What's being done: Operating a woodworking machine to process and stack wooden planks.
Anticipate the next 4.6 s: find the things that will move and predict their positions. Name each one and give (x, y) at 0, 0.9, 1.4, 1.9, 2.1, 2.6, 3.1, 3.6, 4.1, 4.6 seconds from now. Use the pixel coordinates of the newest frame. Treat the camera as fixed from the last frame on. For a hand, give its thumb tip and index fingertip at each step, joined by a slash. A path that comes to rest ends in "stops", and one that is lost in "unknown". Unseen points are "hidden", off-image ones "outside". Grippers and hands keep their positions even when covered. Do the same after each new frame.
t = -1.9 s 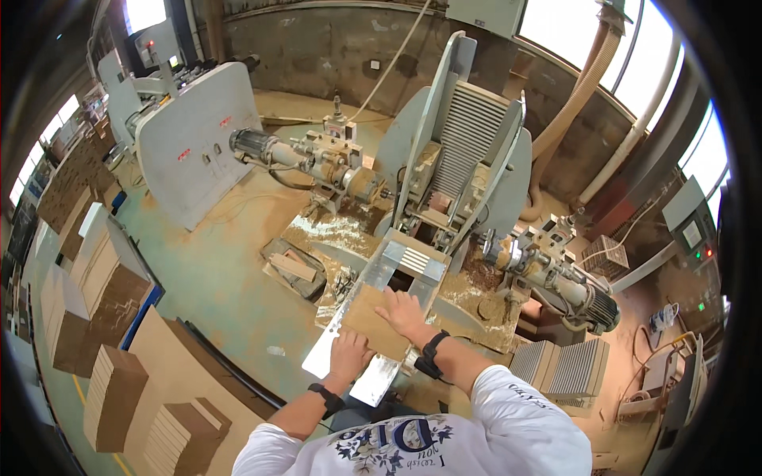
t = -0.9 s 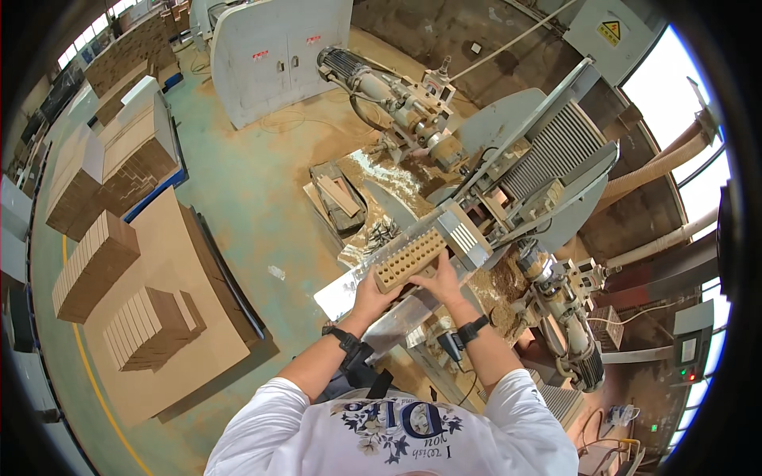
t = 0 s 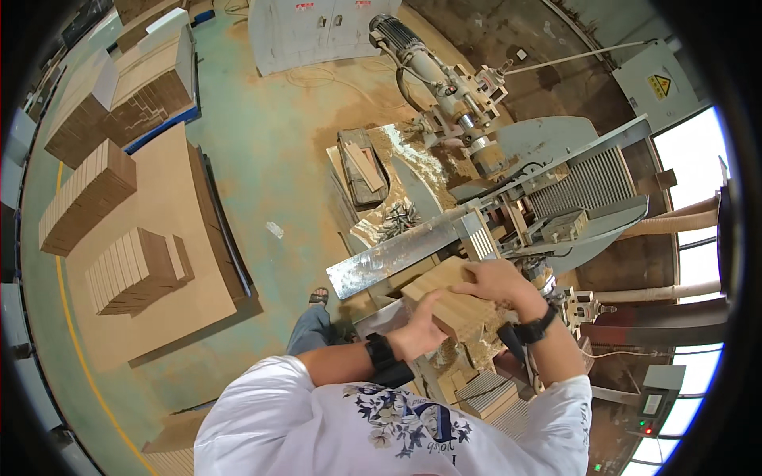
stack of drilled wooden planks: (450, 299) (384, 288) (239, 266) (178, 258) (179, 251) (181, 256) (167, 252) (175, 248) hidden hidden
left hand: (442, 287)/(457, 289) (380, 272)/(385, 273) (235, 255)/(255, 256) (194, 277)/(202, 274) (196, 279)/(203, 276) (215, 295)/(223, 294) (216, 298)/(211, 286) (218, 312)/(225, 313) (230, 291)/(234, 296) (290, 264)/(292, 273)
right hand: (453, 289)/(471, 275) (397, 280)/(414, 246) (264, 240)/(258, 249) (191, 241)/(192, 258) (190, 237)/(190, 254) (182, 237)/(186, 252) (163, 228)/(165, 231) (204, 250)/(205, 255) (323, 275)/(337, 249) (399, 300)/(413, 283)

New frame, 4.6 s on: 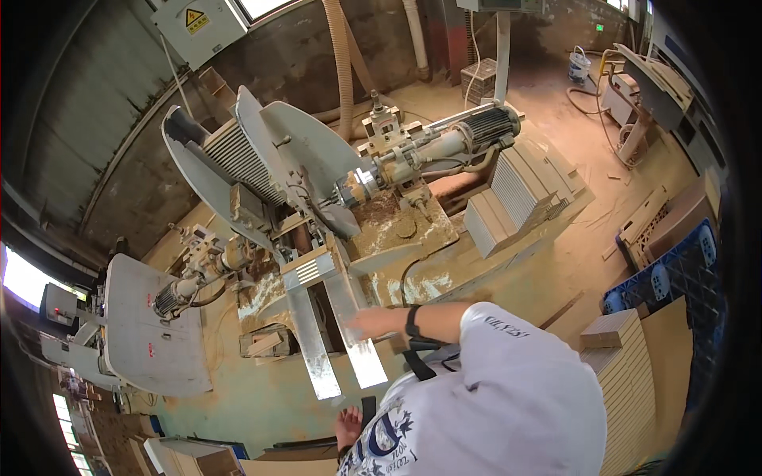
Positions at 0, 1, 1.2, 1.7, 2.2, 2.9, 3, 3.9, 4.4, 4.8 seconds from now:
stack of white-edged wooden planks: (485, 225) (485, 225) (485, 225) (485, 225) (485, 225) (480, 231) (474, 228) (469, 190) (297, 53) (184, 85)
left hand: (338, 412)/(345, 412) (346, 444)/(352, 442) (337, 437)/(343, 435) (302, 402)/(309, 398) (422, 269)/(431, 265) (467, 249)/(471, 250) (465, 248)/(470, 248) (474, 217)/(474, 211) (317, 74)/(317, 82) (199, 91)/(203, 96)
right hand: (359, 340)/(348, 324) (386, 348)/(381, 326) (384, 350)/(382, 325) (386, 344)/(379, 322) (498, 278)/(498, 274) (485, 254)/(487, 230) (481, 250)/(482, 226) (500, 201)/(486, 179) (329, 27)/(289, 9) (207, 57)/(182, 50)

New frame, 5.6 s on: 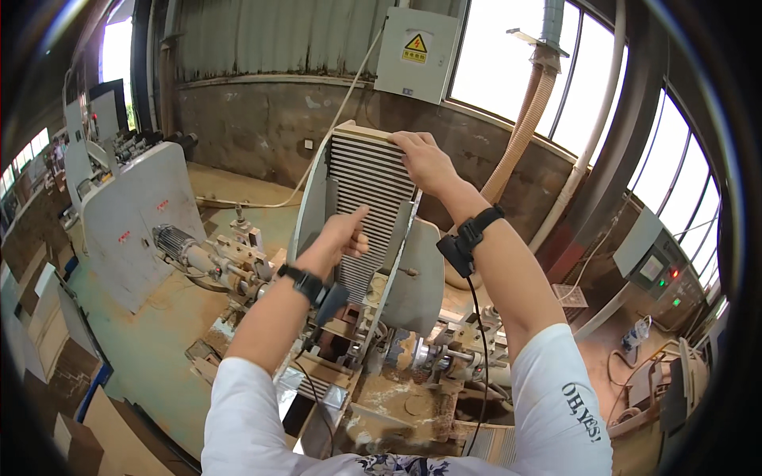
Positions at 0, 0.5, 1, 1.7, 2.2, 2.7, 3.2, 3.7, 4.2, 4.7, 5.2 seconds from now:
stack of white-edged wooden planks: (371, 174) (369, 176) (373, 192) (373, 192) (373, 192) hidden hidden hidden hidden hidden hidden
left hand: (365, 205)/(362, 230) (138, 471)/(155, 475) outside outside outside (156, 469)/(163, 472) (83, 371)/(86, 374) unknown
right hand: (407, 159)/(395, 138) (381, 189)/(405, 171) (399, 283)/(398, 267) (211, 389)/(210, 378) (148, 362)/(147, 361) (170, 298)/(170, 296) (171, 269)/(170, 268) (119, 252)/(119, 254) (125, 242)/(124, 244) (73, 250)/(73, 253) (92, 237)/(94, 240)

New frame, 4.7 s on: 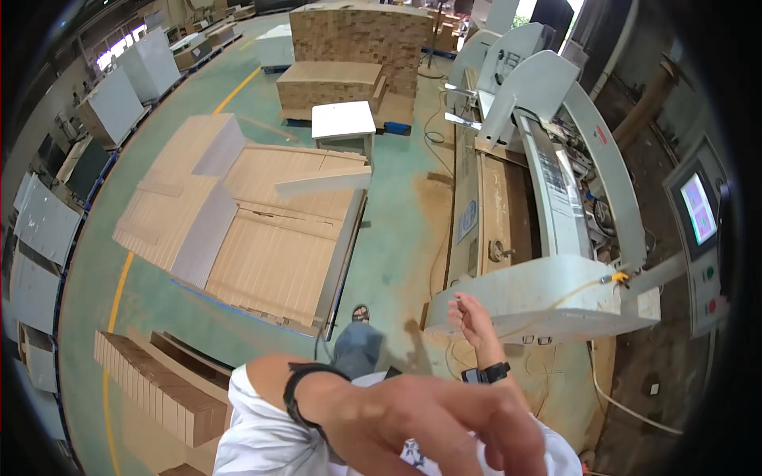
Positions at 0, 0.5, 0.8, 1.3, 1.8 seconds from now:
left hand: outside (408, 102)/(409, 106) (476, 64)/(482, 63) (508, 54)/(509, 55) (496, 140)/(495, 152)
right hand: (465, 298)/(457, 294) (495, 251)/(492, 254) (492, 219)/(488, 222) (508, 204)/(506, 206) (451, 202)/(445, 207)

